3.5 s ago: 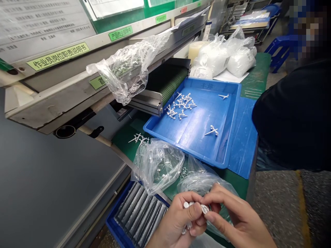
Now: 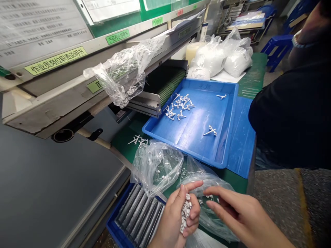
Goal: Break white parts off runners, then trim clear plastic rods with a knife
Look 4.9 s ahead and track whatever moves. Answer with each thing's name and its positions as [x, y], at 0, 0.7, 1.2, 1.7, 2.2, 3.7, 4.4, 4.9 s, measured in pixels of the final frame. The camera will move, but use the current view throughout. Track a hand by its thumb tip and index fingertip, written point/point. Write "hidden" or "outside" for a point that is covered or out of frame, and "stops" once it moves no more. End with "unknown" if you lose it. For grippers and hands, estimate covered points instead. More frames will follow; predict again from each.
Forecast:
handful of small white plastic parts: [186, 212] [185, 220] [184, 207] [185, 210] [184, 207] [179, 204] [182, 207] [184, 207]
small white plastic part: hidden [200, 204] [202, 208] [205, 213] [206, 214] hidden hidden hidden
small white plastic part: hidden hidden hidden hidden hidden [194, 203] [197, 209] [199, 211]
left hand: [185, 182]/[201, 182] [196, 198]/[197, 202] [198, 206]/[198, 205] [199, 203]/[207, 216] [196, 201]/[204, 207] [191, 202]/[193, 199] [194, 211]/[194, 203] [196, 211]/[197, 206]
right hand: [208, 203]/[203, 198] [204, 207]/[198, 201] [204, 211]/[196, 203] [206, 219]/[203, 214] [209, 219]/[204, 213] [196, 207]/[193, 203] [200, 212]/[194, 209] [201, 213]/[197, 210]

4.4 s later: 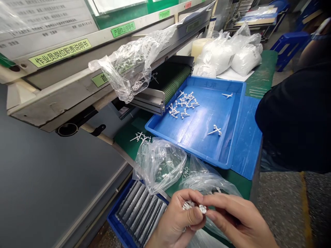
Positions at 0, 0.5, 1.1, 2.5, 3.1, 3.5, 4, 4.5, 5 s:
handful of small white plastic parts: [187, 206] [189, 206] [190, 207] [174, 215] [173, 206] [175, 207] [174, 221] [175, 221] [175, 201]
small white plastic part: hidden hidden hidden hidden [190, 205] [192, 209] [194, 210] [200, 213] hidden
left hand: [200, 212]/[199, 203] [202, 211]/[202, 206] [203, 221]/[200, 208] [181, 184]/[187, 184] [186, 203]/[192, 206] [187, 205]/[193, 207] [186, 195]/[193, 198] [185, 192]/[186, 194] [189, 197]/[191, 195]
right hand: [206, 213]/[200, 209] [207, 213]/[203, 210] [207, 218]/[200, 208] [189, 195]/[189, 201] [189, 206]/[185, 205] [190, 210]/[189, 209] [194, 213]/[188, 208] [195, 217]/[197, 214] [210, 202]/[202, 195]

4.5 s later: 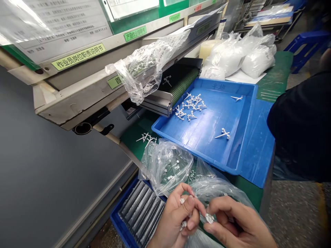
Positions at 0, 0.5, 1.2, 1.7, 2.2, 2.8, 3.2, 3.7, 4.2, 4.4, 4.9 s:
handful of small white plastic parts: [184, 224] [183, 204] [192, 213] [192, 215] [191, 217] [190, 212] [192, 205] [196, 211] [196, 213] [192, 221] [188, 219]
small white plastic part: hidden [198, 204] [207, 224] [210, 229] [220, 224] hidden hidden hidden hidden hidden hidden
small white plastic part: hidden hidden hidden hidden hidden hidden [209, 207] [211, 217] [211, 217] [205, 188] hidden
left hand: [194, 196]/[194, 197] [198, 201]/[200, 199] [202, 221]/[203, 218] [204, 223]/[206, 223] [193, 190]/[208, 201] [186, 180]/[207, 186] [208, 204]/[206, 207] [207, 216]/[207, 211] [205, 213]/[206, 212] [199, 194]/[209, 202] [186, 183]/[202, 184]
right hand: [204, 222]/[207, 219] [220, 208]/[211, 200] unknown

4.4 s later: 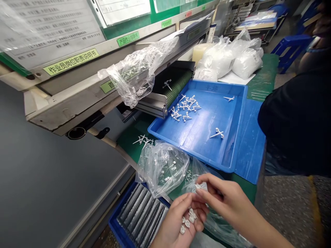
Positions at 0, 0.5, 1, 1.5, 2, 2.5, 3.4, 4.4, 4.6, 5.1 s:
handful of small white plastic parts: [187, 220] [183, 219] [184, 221] [182, 217] [180, 212] [179, 208] hidden [180, 201] [179, 202] [178, 203]
small white plastic part: hidden [186, 202] [190, 200] [192, 205] [194, 206] [205, 203] hidden hidden hidden hidden
small white plastic part: hidden hidden hidden hidden hidden hidden [199, 204] [207, 216] [206, 207] hidden
left hand: [194, 193]/[203, 200] [181, 183]/[196, 184] [188, 192]/[192, 201] [189, 195]/[193, 211] [189, 196]/[192, 210] [179, 183]/[189, 188] [197, 203]/[199, 208] [188, 192]/[194, 206] [188, 194]/[193, 208] [191, 196]/[194, 202]
right hand: [195, 188]/[194, 188] [189, 198]/[193, 206] [195, 203]/[190, 205] [194, 207]/[192, 207] [195, 208]/[192, 207] [207, 207]/[206, 209] [202, 208]/[201, 216] [201, 218]/[203, 217] [206, 211]/[204, 211] [208, 205]/[205, 209]

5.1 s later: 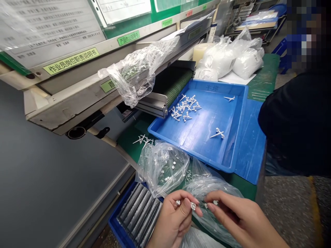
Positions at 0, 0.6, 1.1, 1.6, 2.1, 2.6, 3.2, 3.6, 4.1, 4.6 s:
handful of small white plastic parts: [178, 203] [180, 204] [180, 204] [175, 219] hidden hidden hidden [171, 216] [177, 217] hidden
small white plastic part: [193, 206] [198, 209] [198, 211] hidden hidden hidden hidden hidden hidden hidden
small white plastic part: hidden hidden hidden hidden [184, 197] [190, 208] [192, 213] [204, 201] hidden hidden
small white plastic part: hidden hidden hidden hidden hidden hidden hidden hidden [181, 205] [193, 203]
left hand: [191, 196]/[195, 202] [193, 200]/[194, 201] [190, 196]/[195, 201] [167, 184]/[186, 183] [182, 189]/[186, 199] [189, 211]/[190, 206] [187, 211]/[190, 212] [169, 181]/[182, 194] [173, 179]/[185, 187] [192, 201]/[192, 206]
right hand: [208, 206]/[206, 209] [197, 211]/[196, 212] [199, 215]/[194, 210] [182, 186]/[179, 182] [189, 198]/[184, 203] [190, 212]/[189, 209] [188, 217]/[191, 216] [203, 201]/[204, 202] [181, 216]/[179, 222] [199, 204]/[195, 208]

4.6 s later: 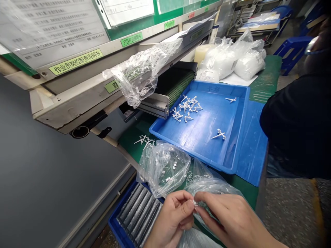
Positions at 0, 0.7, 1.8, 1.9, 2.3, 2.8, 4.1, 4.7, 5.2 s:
small white plastic part: [195, 203] [197, 212] hidden hidden hidden hidden hidden hidden hidden
small white plastic part: hidden hidden hidden hidden [181, 203] [191, 212] hidden hidden hidden
small white plastic part: hidden hidden hidden hidden hidden hidden [187, 203] [177, 195] [186, 204]
left hand: [194, 201]/[194, 206] [194, 212]/[194, 210] [170, 179]/[181, 186] [167, 178]/[179, 183] [176, 182]/[185, 190] [195, 212]/[202, 216] [189, 198]/[189, 199] [181, 195]/[180, 193] [186, 205]/[189, 201]
right hand: [200, 205]/[196, 208] [197, 216]/[194, 215] [179, 184]/[175, 179] [180, 201]/[177, 202] [185, 200]/[184, 205] [193, 214]/[187, 208] unknown

